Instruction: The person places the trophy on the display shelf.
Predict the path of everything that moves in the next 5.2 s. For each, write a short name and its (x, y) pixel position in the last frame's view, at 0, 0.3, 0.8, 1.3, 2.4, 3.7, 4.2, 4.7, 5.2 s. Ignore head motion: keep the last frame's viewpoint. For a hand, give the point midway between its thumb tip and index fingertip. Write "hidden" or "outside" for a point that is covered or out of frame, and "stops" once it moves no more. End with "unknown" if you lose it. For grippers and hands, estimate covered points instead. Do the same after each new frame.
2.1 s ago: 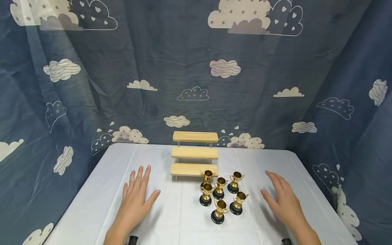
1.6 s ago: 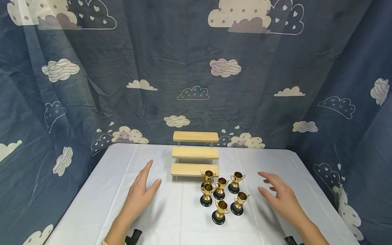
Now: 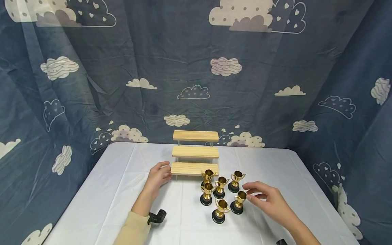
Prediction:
small gold trophy with black base: (239, 202) (239, 202) (239, 202) (239, 202) (242, 200) (246, 177) (243, 168) (240, 158) (234, 149)
left hand: (176, 164) (178, 164) (179, 166) (179, 167) (179, 168) (178, 171) stops
right hand: (249, 190) (247, 193) (244, 194) (244, 194) (247, 190) (253, 169) (252, 159) (247, 149) (241, 140)

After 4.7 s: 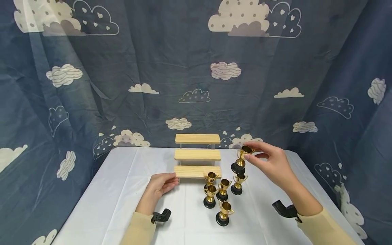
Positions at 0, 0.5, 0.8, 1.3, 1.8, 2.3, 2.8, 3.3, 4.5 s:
small gold trophy with black base: (242, 159) (237, 150) (230, 142) (220, 130) (210, 122) (203, 122) (200, 129) stops
right hand: (249, 150) (243, 142) (237, 134) (225, 121) (216, 113) (206, 114) (204, 119) stops

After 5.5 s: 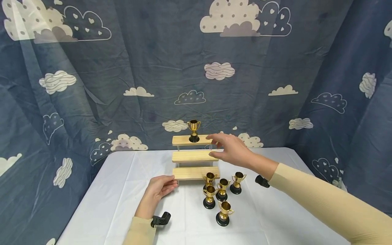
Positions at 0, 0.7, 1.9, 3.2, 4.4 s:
right hand: (213, 147) (237, 161) (242, 176) (242, 178) (244, 172)

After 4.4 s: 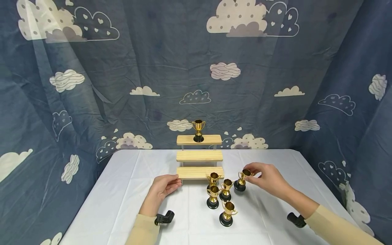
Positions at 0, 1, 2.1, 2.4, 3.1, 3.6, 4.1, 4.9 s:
small gold trophy with black base: (243, 180) (241, 167) (228, 154) (224, 151) (214, 148) (206, 145) (195, 143) (190, 143)
right hand: (249, 173) (249, 160) (237, 147) (231, 144) (221, 141) (213, 138) (201, 135) (194, 135)

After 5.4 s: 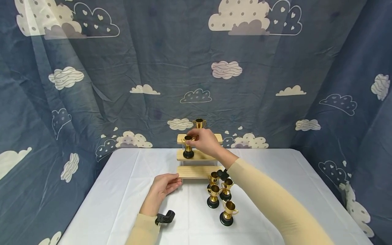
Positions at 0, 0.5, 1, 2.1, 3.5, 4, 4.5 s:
right hand: (192, 139) (191, 139) (192, 138) (207, 137) (230, 151) (230, 165) (232, 176)

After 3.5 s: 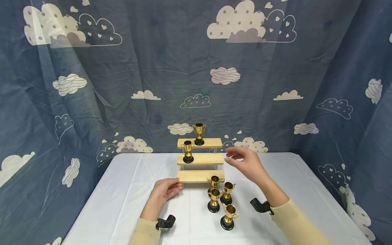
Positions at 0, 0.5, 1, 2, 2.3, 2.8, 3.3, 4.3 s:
small gold trophy with black base: (227, 193) (227, 193) (227, 193) (227, 193) (227, 193) (228, 193) (231, 192) (233, 187)
right hand: (230, 155) (230, 169) (232, 179) (231, 186) (231, 186) (232, 185) (233, 183) (237, 177)

